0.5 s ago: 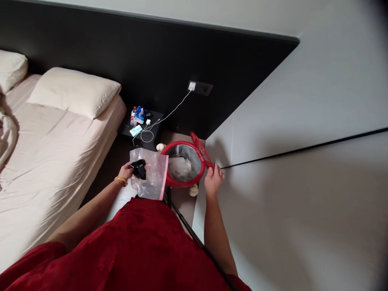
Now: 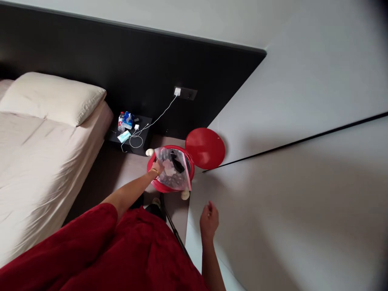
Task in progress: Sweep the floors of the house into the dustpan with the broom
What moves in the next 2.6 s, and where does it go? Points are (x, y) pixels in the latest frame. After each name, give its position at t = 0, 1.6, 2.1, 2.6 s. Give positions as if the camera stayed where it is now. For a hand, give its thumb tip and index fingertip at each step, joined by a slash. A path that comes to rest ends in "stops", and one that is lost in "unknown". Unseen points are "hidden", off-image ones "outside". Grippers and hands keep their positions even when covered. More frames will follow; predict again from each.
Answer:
long-handled broom: (176, 232) (151, 224) (38, 268) outside
left hand: (164, 165)/(161, 162) (123, 199)/(130, 199) (108, 240)/(113, 234) outside/(21, 272)
right hand: (206, 208)/(207, 203) (169, 233)/(165, 227) (139, 194)/(141, 190) (209, 149)/(207, 148)

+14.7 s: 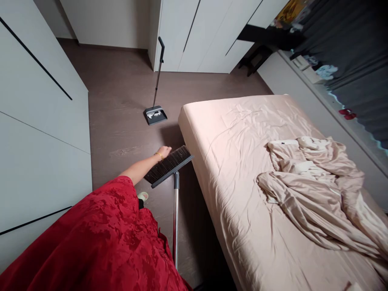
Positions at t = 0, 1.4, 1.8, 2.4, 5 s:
clump of dust and hair: hidden (154, 138) (184, 185) outside outside
left hand: (174, 148)/(171, 152) (156, 141)/(154, 143) (184, 193)/(180, 192) outside outside

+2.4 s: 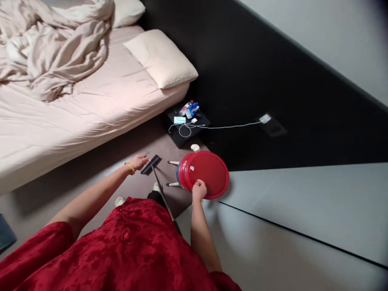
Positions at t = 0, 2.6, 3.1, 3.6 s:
clump of dust and hair: (147, 156) (177, 161) stops
left hand: (150, 157)/(148, 161) (181, 163)/(177, 166) (178, 167)/(177, 169) (177, 166)/(174, 169)
right hand: (198, 183)/(197, 179) (219, 196)/(215, 192) (199, 190)/(200, 190) unknown

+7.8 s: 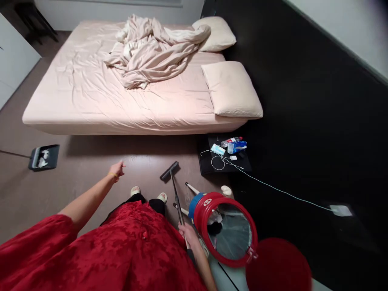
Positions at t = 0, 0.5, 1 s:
round red trash bin lid: (279, 265) (279, 265) (292, 290)
long-handled broom: (181, 217) (172, 196) (162, 172)
left hand: (122, 163)/(123, 166) (142, 193)/(152, 180) (149, 186)/(156, 178)

